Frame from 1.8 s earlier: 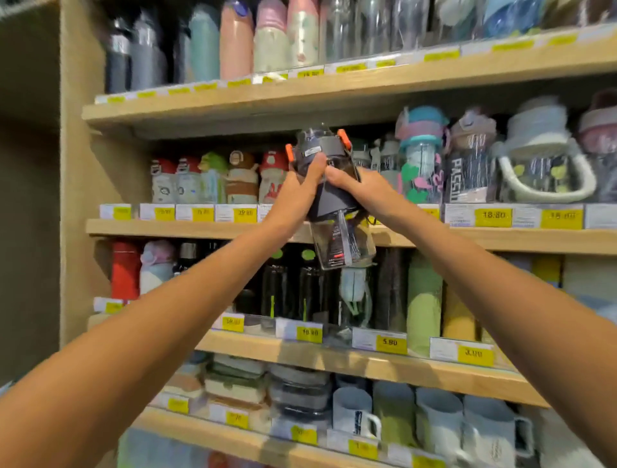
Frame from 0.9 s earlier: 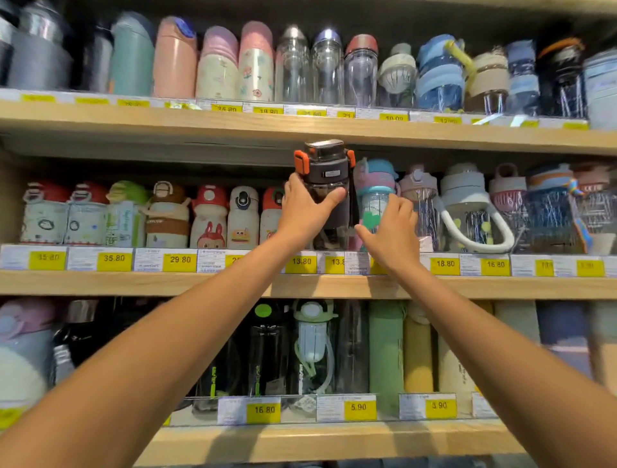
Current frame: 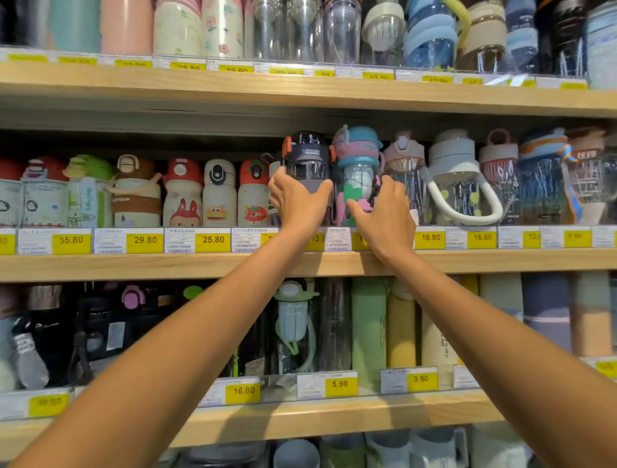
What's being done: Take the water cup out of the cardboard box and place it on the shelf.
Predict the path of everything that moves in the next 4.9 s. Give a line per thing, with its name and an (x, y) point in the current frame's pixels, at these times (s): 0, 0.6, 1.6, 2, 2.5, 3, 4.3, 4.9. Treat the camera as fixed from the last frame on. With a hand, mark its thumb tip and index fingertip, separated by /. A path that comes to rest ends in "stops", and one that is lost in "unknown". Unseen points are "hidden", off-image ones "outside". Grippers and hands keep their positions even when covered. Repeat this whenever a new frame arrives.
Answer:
left hand: (328, 180)/(282, 169) (590, 367)/(555, 342) outside outside outside outside outside outside
right hand: (350, 198)/(379, 179) outside/(613, 347) outside outside outside outside outside outside

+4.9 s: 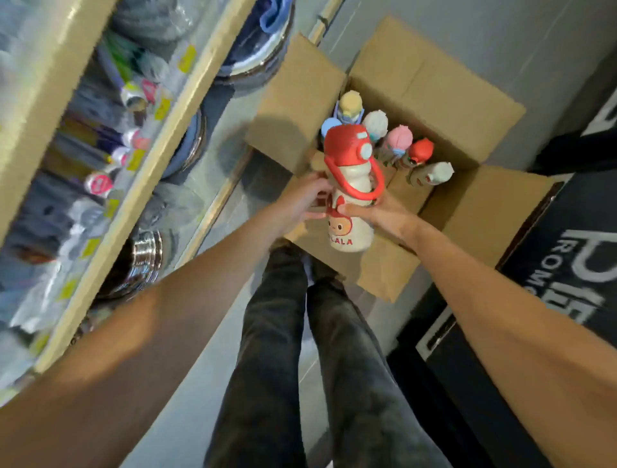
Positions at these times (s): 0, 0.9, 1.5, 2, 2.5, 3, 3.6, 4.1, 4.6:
cream rabbit bottle with red lid and handle: (350, 189) outside outside outside outside hidden hidden hidden hidden
left hand: (335, 188)/(341, 182) outside outside outside outside unknown
right hand: (339, 214)/(341, 184) outside outside outside outside unknown

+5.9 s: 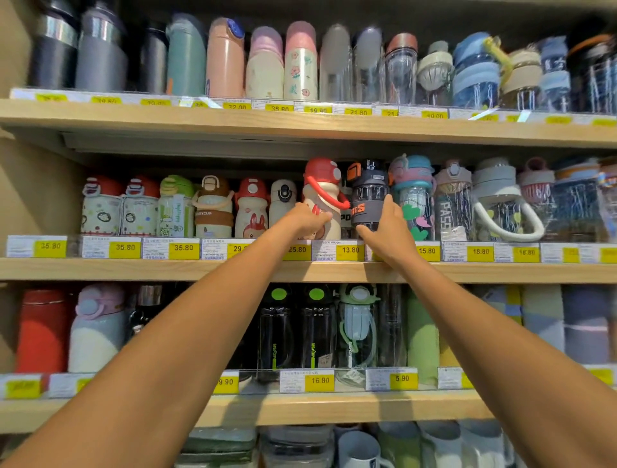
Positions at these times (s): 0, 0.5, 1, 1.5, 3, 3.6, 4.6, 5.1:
left hand: (337, 213)/(312, 220) (390, 308)/(376, 291) outside outside outside outside outside outside
right hand: (359, 226)/(386, 197) (429, 319)/(437, 300) outside outside outside outside outside outside

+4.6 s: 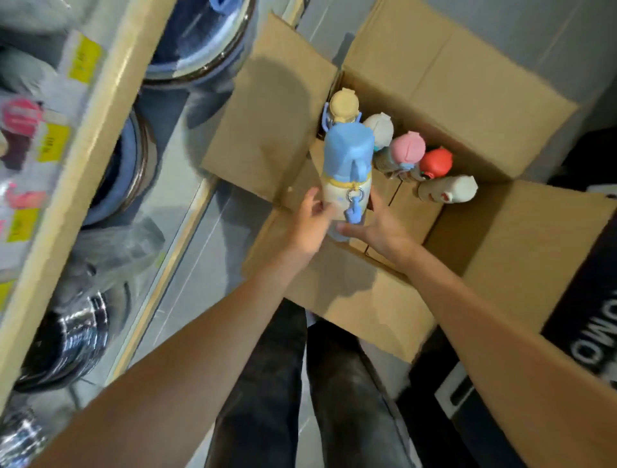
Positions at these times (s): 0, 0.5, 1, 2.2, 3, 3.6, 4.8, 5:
cream bottle with blue cup lid: (346, 180) outside hidden hidden hidden hidden hidden hidden
left hand: (331, 209)/(326, 194) outside/(176, 421) unknown
right hand: (340, 228)/(351, 193) outside outside unknown

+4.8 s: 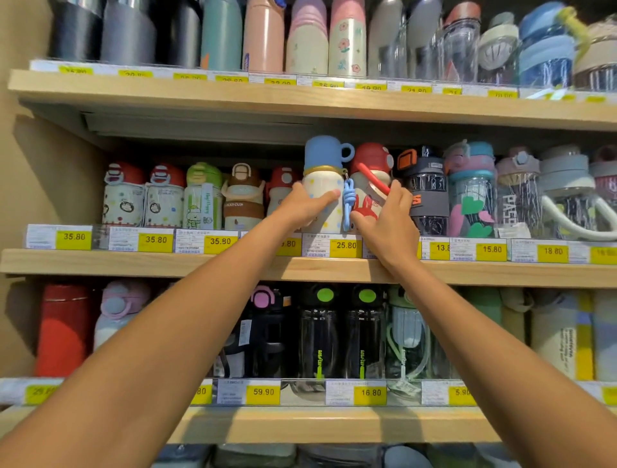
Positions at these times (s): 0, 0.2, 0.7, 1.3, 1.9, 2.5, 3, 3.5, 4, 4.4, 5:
left hand: (343, 187)/(309, 189) (337, 196)/(298, 189) (351, 218)/(329, 203) outside outside unknown
right hand: (354, 213)/(392, 181) (352, 213)/(396, 179) (383, 237)/(404, 216) outside unknown

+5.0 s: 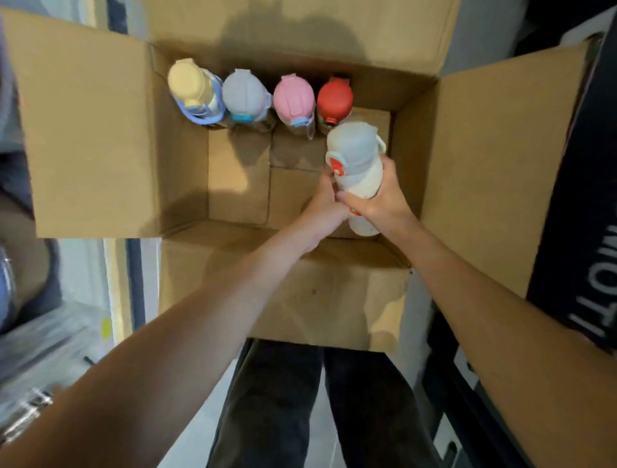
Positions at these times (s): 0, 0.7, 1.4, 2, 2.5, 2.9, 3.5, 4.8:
cream bottle with orange-red button: (358, 176) hidden hidden hidden outside hidden hidden hidden
right hand: (340, 199)/(366, 161) outside unknown

